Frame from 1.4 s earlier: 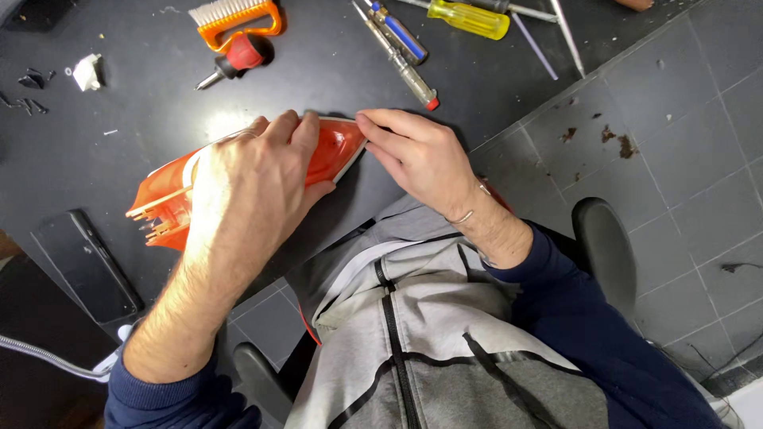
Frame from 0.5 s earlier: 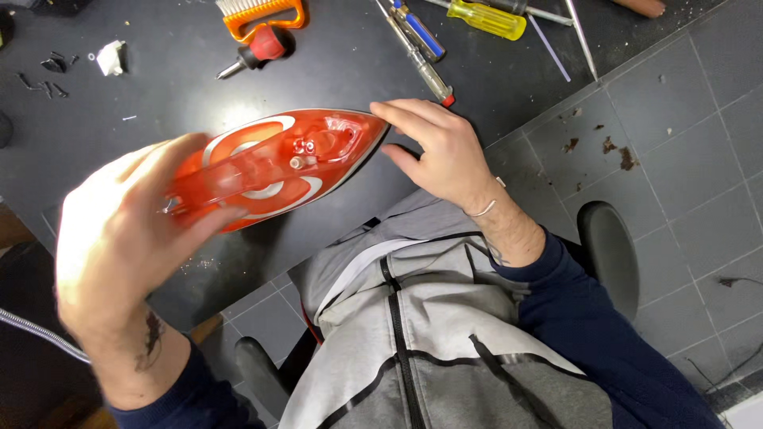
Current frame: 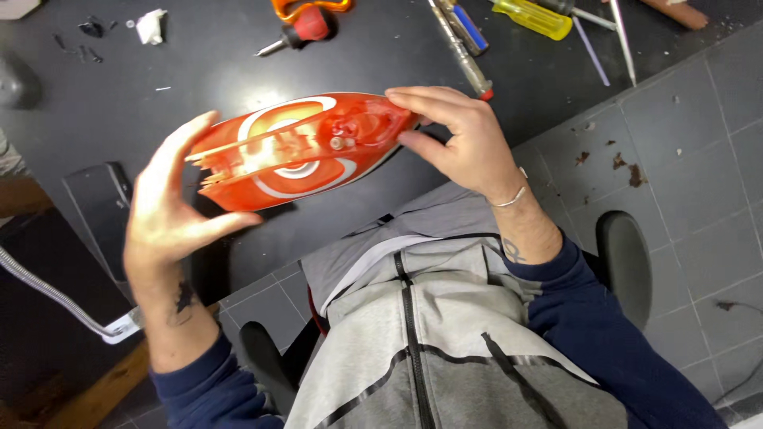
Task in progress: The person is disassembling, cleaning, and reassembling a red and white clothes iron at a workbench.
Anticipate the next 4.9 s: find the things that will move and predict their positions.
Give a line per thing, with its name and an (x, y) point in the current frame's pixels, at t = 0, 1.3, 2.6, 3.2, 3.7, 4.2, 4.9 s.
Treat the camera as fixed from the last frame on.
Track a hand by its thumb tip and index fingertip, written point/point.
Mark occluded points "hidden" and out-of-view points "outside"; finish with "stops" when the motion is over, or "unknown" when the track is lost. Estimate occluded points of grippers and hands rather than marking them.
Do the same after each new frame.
red and white clothes iron: (298, 149) (291, 150) (281, 133) (282, 130) (279, 128) (292, 146) (297, 150)
left hand: (257, 219)/(207, 120) (267, 206)/(218, 122) (246, 200)/(227, 92) (247, 197)/(224, 92) (246, 196)/(224, 92) (260, 208)/(215, 108) (268, 217)/(229, 117)
right hand: (397, 134)/(389, 97) (398, 124)/(386, 101) (385, 142)/(372, 99) (368, 145)/(383, 64) (380, 116)/(386, 61) (381, 136)/(378, 84) (380, 152)/(374, 104)

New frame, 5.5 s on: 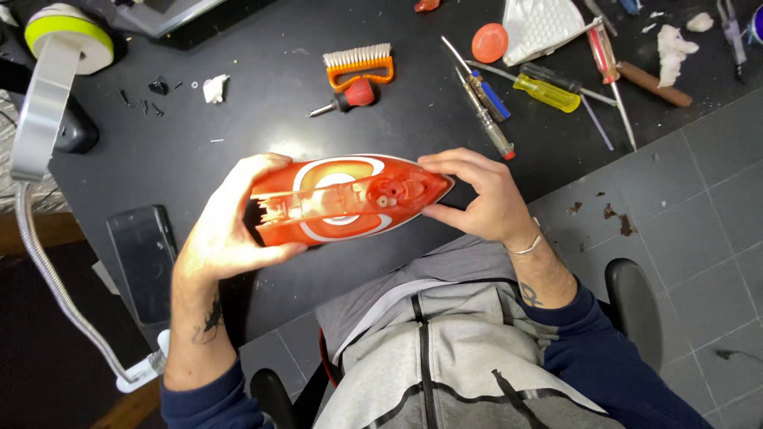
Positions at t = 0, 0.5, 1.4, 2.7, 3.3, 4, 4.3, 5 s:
red and white clothes iron: (346, 198) (341, 196) (328, 188) (329, 194) (319, 193) (316, 191) (311, 188) (311, 182)
left hand: (308, 252)/(287, 166) (302, 230)/(261, 146) (282, 192)/(246, 142) (287, 185)/(253, 153) (280, 189)/(243, 152) (278, 188)/(249, 156) (282, 192)/(243, 150) (283, 190)/(246, 151)
right hand: (416, 210)/(419, 169) (415, 232)/(418, 194) (404, 255)/(402, 217) outside (388, 279)/(395, 265) (370, 256)/(372, 242) (348, 237)/(345, 229) (334, 236)/(338, 225)

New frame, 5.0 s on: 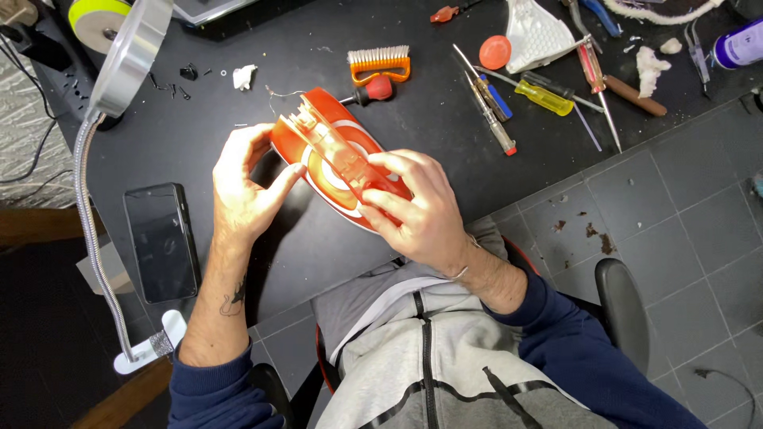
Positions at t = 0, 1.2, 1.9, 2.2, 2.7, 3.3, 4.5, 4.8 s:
red and white clothes iron: (337, 155) (349, 169) (350, 170) (354, 174) (365, 184) (368, 183) (362, 183) (360, 181)
left hand: (308, 164)/(277, 125) (281, 164)/(264, 127) (313, 219)/(283, 136) (322, 236)/(298, 153) (328, 261)/(318, 165) (329, 257)/(317, 162) (326, 253)/(317, 159) (323, 254)/(315, 162)
right hand: (358, 203)/(363, 193) (411, 213)/(422, 167) (421, 180)/(425, 142) (428, 169)/(426, 139) (424, 184)/(435, 135) (413, 196)/(434, 135) (425, 155)/(428, 135) (419, 152)/(421, 153)

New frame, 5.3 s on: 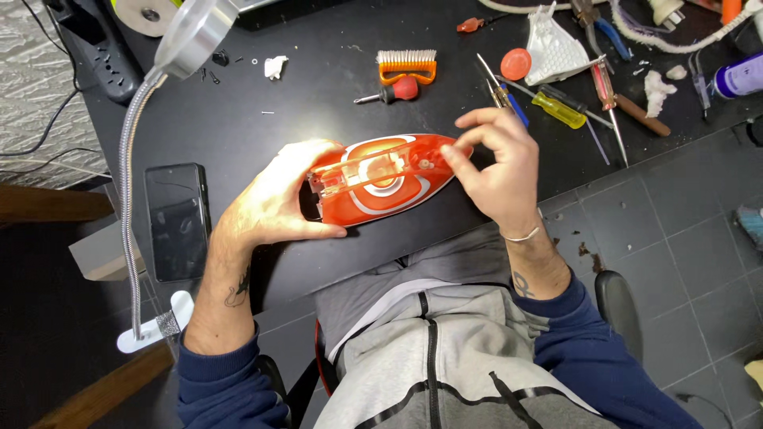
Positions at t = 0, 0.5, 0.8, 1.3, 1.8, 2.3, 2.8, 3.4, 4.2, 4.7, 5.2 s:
orange brush with white bristles: (407, 67) (405, 67) (407, 61) (455, 25) (473, 118) (495, 107) (448, 153) (501, 150) (487, 144) (452, 142) (523, 172)
left hand: (344, 242)/(343, 150) (344, 240)/(340, 154) (342, 244)/(333, 141) (348, 234)/(336, 140) (347, 231)/(341, 148) (351, 230)/(347, 151) (350, 226)/(348, 148) (348, 226)/(346, 147) (340, 217)/(330, 118) (356, 214)/(325, 107) (358, 204)/(337, 118)
right hand: (452, 138)/(460, 149) (436, 68)/(410, 52) (422, 74)/(408, 52) (459, 22)/(470, 9) (471, 127)/(484, 114) (495, 119)/(502, 105) (457, 146)/(459, 131) (499, 152)/(512, 147) (490, 146)/(509, 129) (461, 136)/(452, 111) (524, 168)/(515, 145)

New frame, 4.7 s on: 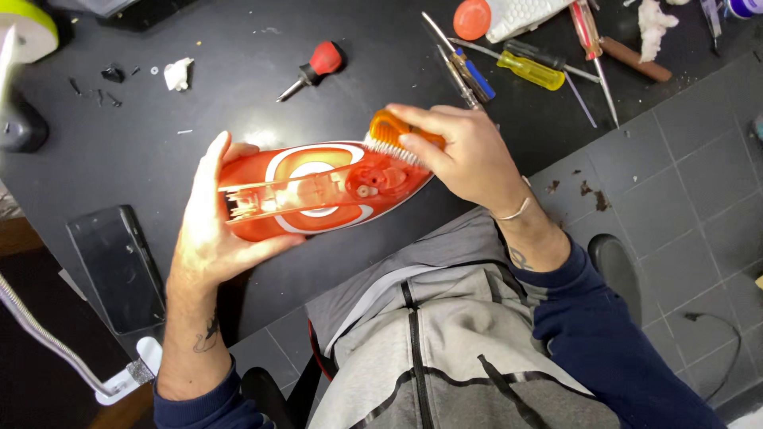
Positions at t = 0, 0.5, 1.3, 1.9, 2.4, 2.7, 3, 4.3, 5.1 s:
orange brush with white bristles: (403, 138) (490, 161) (442, 202) (403, 158) (424, 141) (406, 135) stops
crumpled white tissue: (655, 27) (655, 27) (655, 27) (655, 27) (655, 27) (655, 27) (655, 27) (651, 25) outside
left hand: (300, 247)/(230, 137) (298, 238)/(249, 145) (299, 236)/(252, 141) (285, 222)/(230, 132) (286, 225)/(224, 139) (283, 208)/(218, 142) (272, 195)/(213, 142) (236, 175)/(223, 151) (236, 178)/(222, 154)
right hand: (408, 137)/(393, 106) (488, 163)/(475, 135) (449, 212)/(435, 197) (418, 167)/(414, 135) (434, 156)/(427, 141) (424, 164)/(415, 151) (411, 245)/(402, 187) (655, 38)/(667, 25) (680, 16)/(682, 4)

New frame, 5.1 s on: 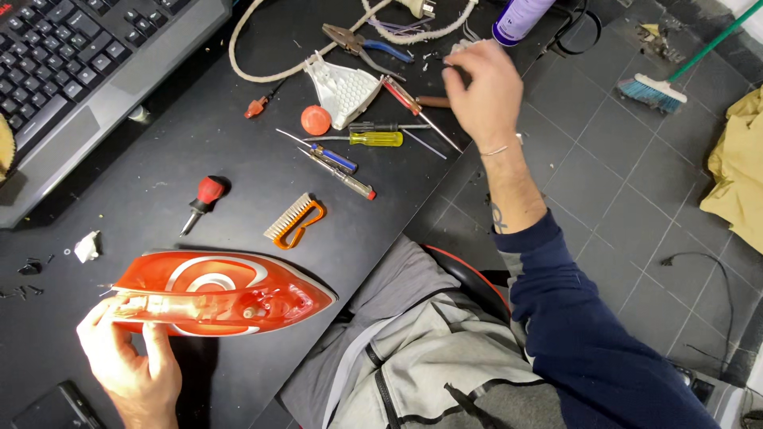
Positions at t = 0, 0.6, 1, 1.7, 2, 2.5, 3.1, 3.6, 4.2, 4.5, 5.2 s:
white plastic iron heel cover: (345, 91) (337, 90) (340, 90) (341, 73) (339, 83) (323, 91) (317, 107) stops
left hand: (148, 316)/(131, 301) (143, 320)/(125, 302) (146, 319)/(121, 302) (146, 318)/(128, 302) (142, 318)/(131, 302) (145, 321)/(126, 311) (172, 347)/(151, 360) (175, 352)/(153, 366) (161, 337)/(143, 340) (158, 335)/(142, 340) (160, 329)/(150, 340)
right hand: (450, 69)/(446, 62) (366, 112)/(359, 103) (365, 96)/(362, 92) (368, 81)/(365, 76) (366, 93)/(360, 92) (352, 109)/(342, 109) (290, 304)/(269, 264) (288, 301)/(272, 252) (291, 303)/(282, 267) (290, 304)/(281, 267) (293, 291)/(281, 257)

